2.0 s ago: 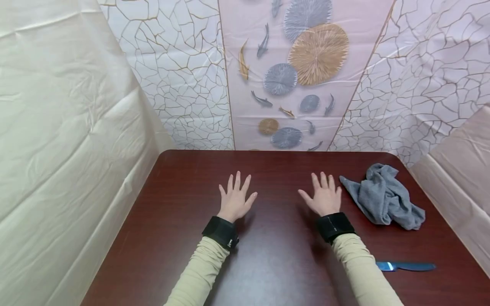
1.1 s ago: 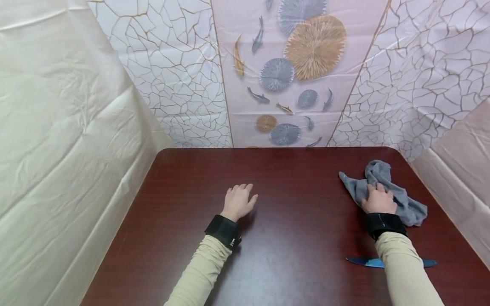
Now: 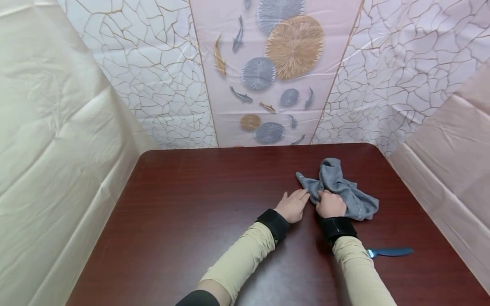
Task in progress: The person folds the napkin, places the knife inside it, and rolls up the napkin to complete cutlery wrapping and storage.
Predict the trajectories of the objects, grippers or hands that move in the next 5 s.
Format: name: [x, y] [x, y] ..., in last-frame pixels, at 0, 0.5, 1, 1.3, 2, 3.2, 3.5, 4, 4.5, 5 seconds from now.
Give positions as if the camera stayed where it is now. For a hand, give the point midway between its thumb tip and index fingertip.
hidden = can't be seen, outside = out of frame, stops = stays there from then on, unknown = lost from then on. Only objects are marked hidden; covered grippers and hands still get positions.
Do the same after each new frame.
gray cloth napkin: [339, 190] [318, 190] [301, 191] [276, 189] [248, 198] [254, 201] [258, 198] [257, 194] [258, 192] [254, 188]
left hand: [310, 201] [299, 200] [288, 193] [269, 186] [240, 192] [231, 207] [223, 202] [256, 205] [253, 214] [236, 207]
right hand: [323, 196] [304, 201] [293, 195] [275, 186] [247, 190] [290, 200] [301, 201] [277, 210] [279, 213] [289, 202]

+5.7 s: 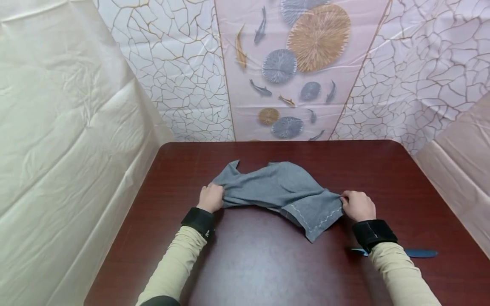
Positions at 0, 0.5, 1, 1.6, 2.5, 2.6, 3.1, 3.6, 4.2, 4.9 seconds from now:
left hand: [225, 199] [256, 204] [270, 199] [288, 227] [284, 232] [291, 240] [257, 205] [243, 200] [228, 203] [241, 209]
right hand: [344, 197] [303, 198] [295, 230] [298, 225] [311, 200] [312, 200] [316, 196] stops

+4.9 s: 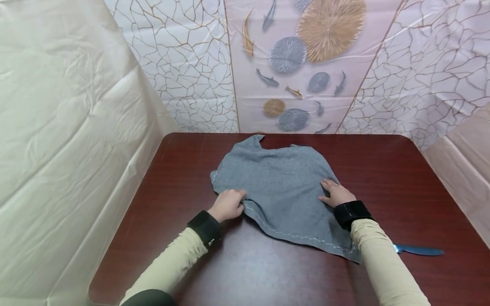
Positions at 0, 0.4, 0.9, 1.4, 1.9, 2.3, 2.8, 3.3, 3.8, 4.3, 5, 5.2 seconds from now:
gray cloth napkin: [283, 190] [281, 191] [280, 192] [278, 196] [278, 199] [274, 199] [282, 204] stops
left hand: [245, 203] [239, 212] [213, 207] [231, 211] [242, 170] [242, 173] [236, 176] [249, 158] [249, 166] [244, 164] [240, 152] [240, 147]
right hand: [324, 189] [324, 189] [324, 189] [327, 176] [323, 173] [311, 174] [344, 172] [312, 166] [311, 170] [319, 175] stops

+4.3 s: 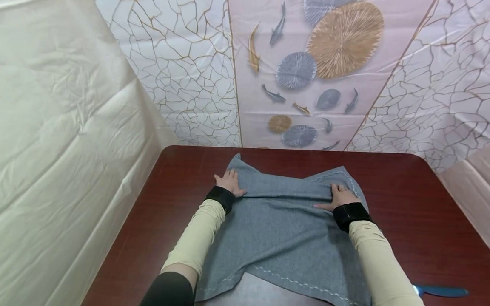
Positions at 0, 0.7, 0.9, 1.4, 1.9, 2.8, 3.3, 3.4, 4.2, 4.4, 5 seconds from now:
left hand: [246, 180] [242, 168] [242, 162] [247, 168] [241, 160] [248, 194] [230, 189] [219, 190] [230, 193] [231, 194] [224, 197]
right hand: [328, 195] [328, 195] [327, 195] [328, 195] [333, 185] [336, 201] [335, 208] [338, 217] [350, 251] stops

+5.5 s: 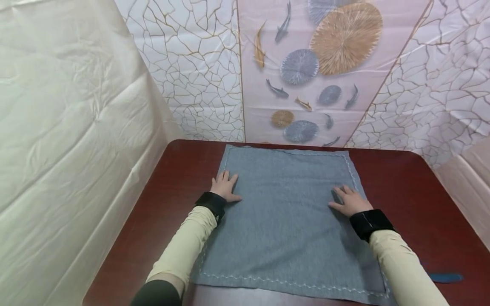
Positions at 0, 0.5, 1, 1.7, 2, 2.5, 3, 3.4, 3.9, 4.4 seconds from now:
gray cloth napkin: [289, 217] [286, 218] [289, 218] [288, 219] [290, 222] [290, 223] [290, 223] [291, 222] [296, 223] [297, 222]
left hand: [244, 185] [250, 175] [258, 174] [241, 218] [229, 237] [216, 275] [213, 272] [226, 244] [233, 237] [236, 229]
right hand: [336, 198] [334, 201] [334, 201] [340, 238] [345, 250] [344, 248] [343, 248] [307, 238] [243, 248] [250, 234]

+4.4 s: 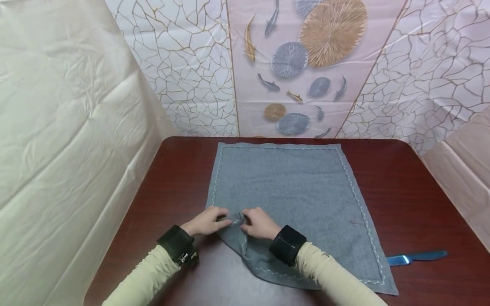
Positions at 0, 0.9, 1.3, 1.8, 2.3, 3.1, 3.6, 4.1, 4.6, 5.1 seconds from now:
gray cloth napkin: [292, 212] [294, 208] [293, 206] [295, 201] [297, 202] [303, 196] [308, 194] [315, 190] stops
left hand: [233, 221] [239, 201] [246, 202] [260, 218] [269, 214] [279, 205] [280, 197] [279, 194] [280, 193] unknown
right hand: [247, 225] [261, 200] [274, 185] [303, 172] [318, 165] [331, 156] [343, 148] [350, 139] [347, 147] [333, 184]

